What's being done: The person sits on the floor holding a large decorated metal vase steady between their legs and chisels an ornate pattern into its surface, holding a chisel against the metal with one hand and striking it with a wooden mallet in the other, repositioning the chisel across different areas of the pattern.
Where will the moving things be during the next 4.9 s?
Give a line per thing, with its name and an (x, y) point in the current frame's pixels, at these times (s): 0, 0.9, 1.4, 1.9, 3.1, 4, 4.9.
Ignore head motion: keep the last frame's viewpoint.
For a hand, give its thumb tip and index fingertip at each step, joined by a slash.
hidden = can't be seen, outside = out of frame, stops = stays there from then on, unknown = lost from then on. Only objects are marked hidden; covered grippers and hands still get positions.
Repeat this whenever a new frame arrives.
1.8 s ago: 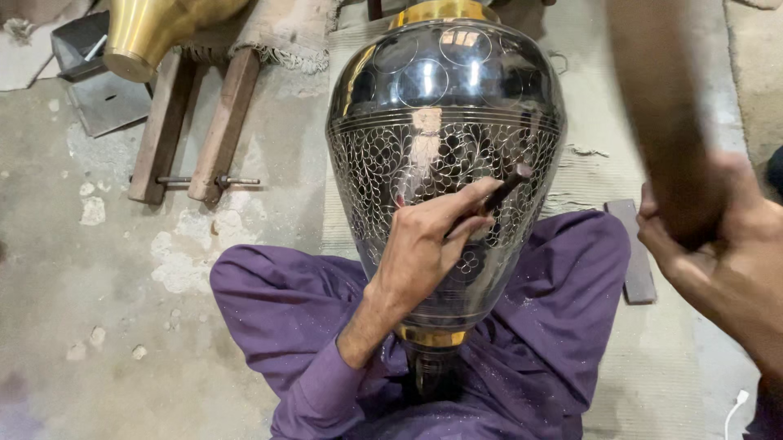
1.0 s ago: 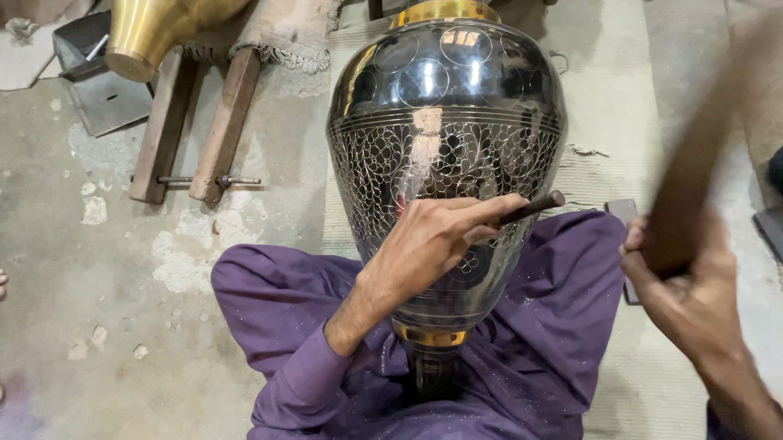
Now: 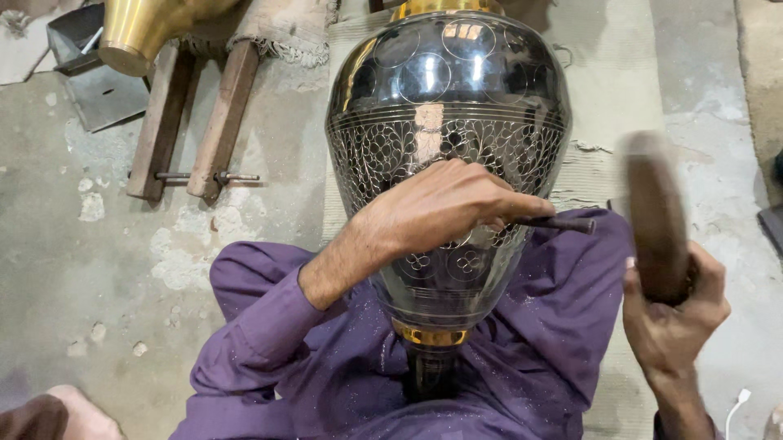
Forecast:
dark metal chisel: (544, 221) (481, 187) (450, 199) (447, 214) (482, 190) (475, 181) (542, 232)
wooden mallet stick: (656, 220) (645, 96) (461, 122) (442, 159) (532, 149) (624, 134) (701, 284)
left hand: (518, 214)/(549, 205) (477, 206)/(477, 163) (459, 218)/(441, 184) (468, 216)/(450, 203) (481, 209)/(472, 172) (467, 200)/(473, 155) (506, 218)/(546, 214)
right hand: (631, 272)/(675, 250) (651, 202)/(672, 120) (617, 172)/(595, 102) (652, 174)/(603, 92) (649, 184)/(616, 112) (674, 212)/(683, 159) (615, 284)/(635, 278)

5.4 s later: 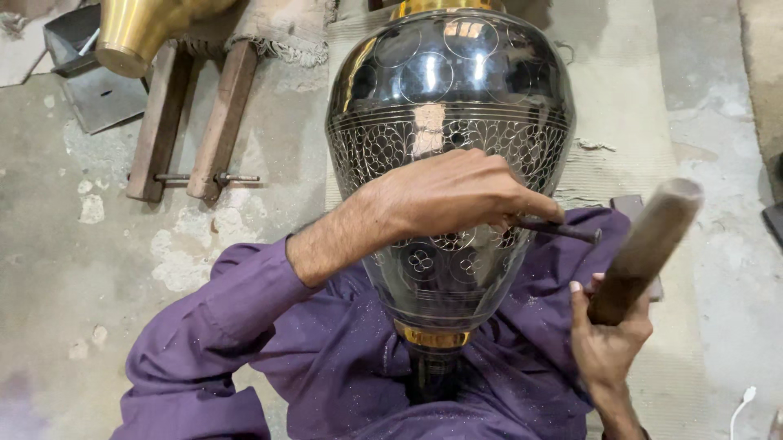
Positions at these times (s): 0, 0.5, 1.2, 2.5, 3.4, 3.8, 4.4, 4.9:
dark metal chisel: (551, 227) (548, 250) (541, 263) (519, 184) (542, 207) (547, 238) (551, 236) (551, 228)
wooden mallet stick: (644, 253) (659, 256) (614, 284) (709, 133) (640, 204) (642, 288) (693, 319) (683, 286)
left hand: (520, 211)/(560, 204) (523, 232)/(563, 238) (523, 234)/(557, 242) (490, 209)/(514, 161) (497, 221)/(543, 193) (512, 223)/(556, 219) (517, 218)/(560, 213) (506, 208)/(556, 205)
right hand: (577, 288)/(603, 277) (558, 304)/(599, 298) (546, 306)/(578, 304) (681, 264)/(714, 273) (638, 269)/(693, 236) (592, 296)/(626, 291) (592, 306)/(623, 297) (589, 296)/(601, 298)

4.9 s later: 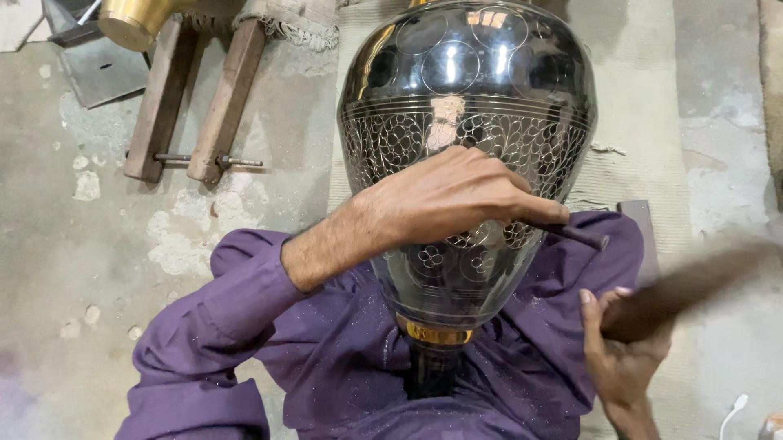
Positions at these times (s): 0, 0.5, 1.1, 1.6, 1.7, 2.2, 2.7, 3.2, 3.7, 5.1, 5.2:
dark metal chisel: (560, 230) (548, 187) (483, 168) (512, 175) (511, 180) (542, 205) (546, 231) (564, 207) (562, 231) (520, 170) (504, 166)
wooden mallet stick: (685, 293) (655, 203) (570, 130) (742, 107) (608, 174) (624, 188) (638, 240) (685, 238) (708, 315) (699, 174) (721, 157)
left hand: (515, 207)/(566, 206) (500, 200)/(544, 168) (480, 192)/(477, 152) (495, 204)/(511, 155) (495, 203)/(514, 155) (500, 220)/(550, 187) (504, 208)/(555, 211) (513, 201)/(566, 190) (522, 213)/(569, 211) (493, 196)/(520, 154) (488, 197)/(503, 146)
right hand: (589, 299)/(601, 301) (655, 271)/(696, 239) (679, 186)/(671, 128) (691, 216)/(702, 206) (691, 241)/(692, 189) (651, 272)/(683, 236) (598, 292)/(641, 275) (599, 285)/(639, 288) (604, 296)/(651, 289) (661, 262)/(712, 227) (654, 252)/(713, 222)

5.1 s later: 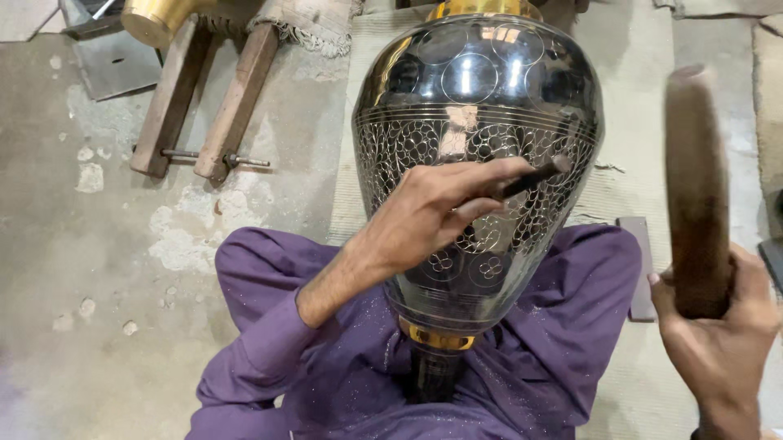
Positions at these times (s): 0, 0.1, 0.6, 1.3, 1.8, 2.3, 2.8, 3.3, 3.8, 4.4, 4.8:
dark metal chisel: (527, 181) (512, 176) (526, 182) (495, 174) (512, 178) (484, 187) (508, 156) (571, 217) (569, 237) (561, 248) (575, 229)
wooden mallet stick: (697, 193) (719, 177) (652, 165) (681, 102) (679, 135) (688, 130) (693, 187) (717, 262) (695, 328) (638, 264) (704, 282)
left hand: (500, 205)/(528, 165) (494, 206)/(512, 157) (504, 204)/(526, 164) (488, 208)/(492, 158) (494, 207)/(511, 159) (485, 223)/(478, 165) (501, 188)/(514, 127) (524, 207)/(580, 203) (532, 222)/(573, 220) (534, 223)/(567, 228) (525, 202)/(583, 203)
right hand: (659, 277)/(710, 245) (653, 267)/(711, 240) (731, 233)/(729, 154) (702, 191)/(718, 129) (726, 225)/(729, 153) (681, 230)/(717, 172) (639, 266)/(668, 229) (620, 296)/(647, 287) (611, 300)/(623, 303) (580, 290)/(605, 293) (600, 289)/(607, 289)

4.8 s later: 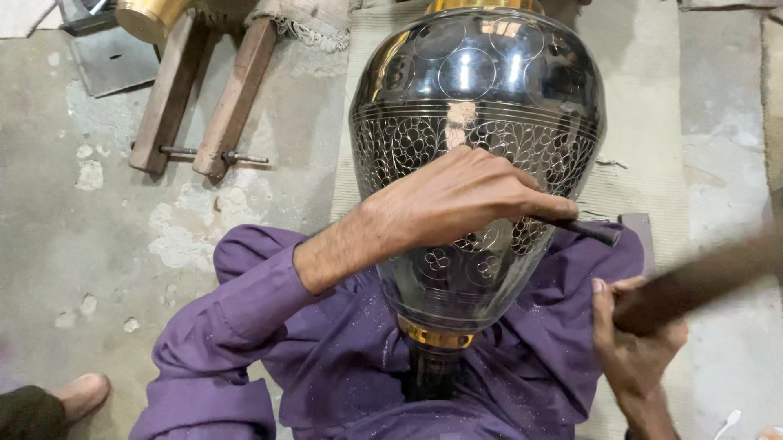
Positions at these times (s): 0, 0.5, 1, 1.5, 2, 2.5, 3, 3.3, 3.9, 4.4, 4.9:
dark metal chisel: (575, 227) (560, 188) (505, 162) (471, 179) (478, 156) (467, 166) (470, 160) (467, 162) (481, 165) (498, 159) (565, 185)
wooden mallet stick: (707, 280) (728, 168) (682, 65) (554, 135) (564, 70) (492, 79) (505, 88) (456, 75) (529, 116) (576, 114) (682, 149)
left hand: (525, 199)/(584, 201) (492, 185)/(556, 165) (490, 192)/(497, 144) (484, 197)/(465, 162) (485, 185)/(475, 139) (480, 190)/(461, 147) (484, 181)/(467, 143) (484, 188)/(457, 145) (493, 183)/(474, 144) (496, 178)/(495, 138) (518, 202)/(569, 173)
right hand: (601, 287)/(609, 287) (653, 268)/(688, 251) (707, 152)/(714, 129) (678, 135)/(635, 68) (683, 135)/(638, 49) (676, 120)/(596, 33) (646, 124)/(601, 38) (671, 135)/(598, 36) (672, 105)/(615, 55) (721, 162)/(694, 92) (682, 235)/(718, 218)

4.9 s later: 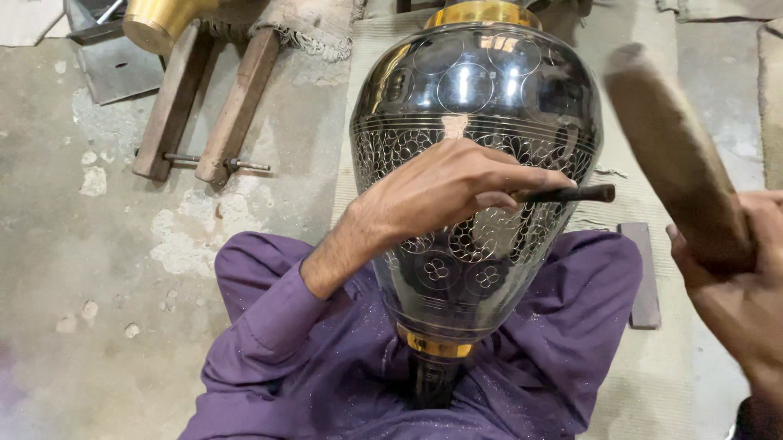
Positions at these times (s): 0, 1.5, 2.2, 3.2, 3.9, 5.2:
dark metal chisel: (563, 196) (510, 151) (483, 153) (418, 147) (450, 177) (563, 207)
wooden mallet stick: (679, 159) (747, 57) (587, 110) (704, 106) (633, 252) (721, 242)
left hand: (516, 212)/(567, 183) (493, 180)/(504, 132) (493, 180)/(484, 141) (436, 172)/(420, 133) (450, 215)/(448, 153) (520, 222)/(571, 194)
right hand: (680, 244)/(716, 228) (700, 155)/(717, 85) (757, 145)/(684, 67) (707, 209)/(722, 167) (562, 293)/(573, 293) (615, 279)/(626, 279)

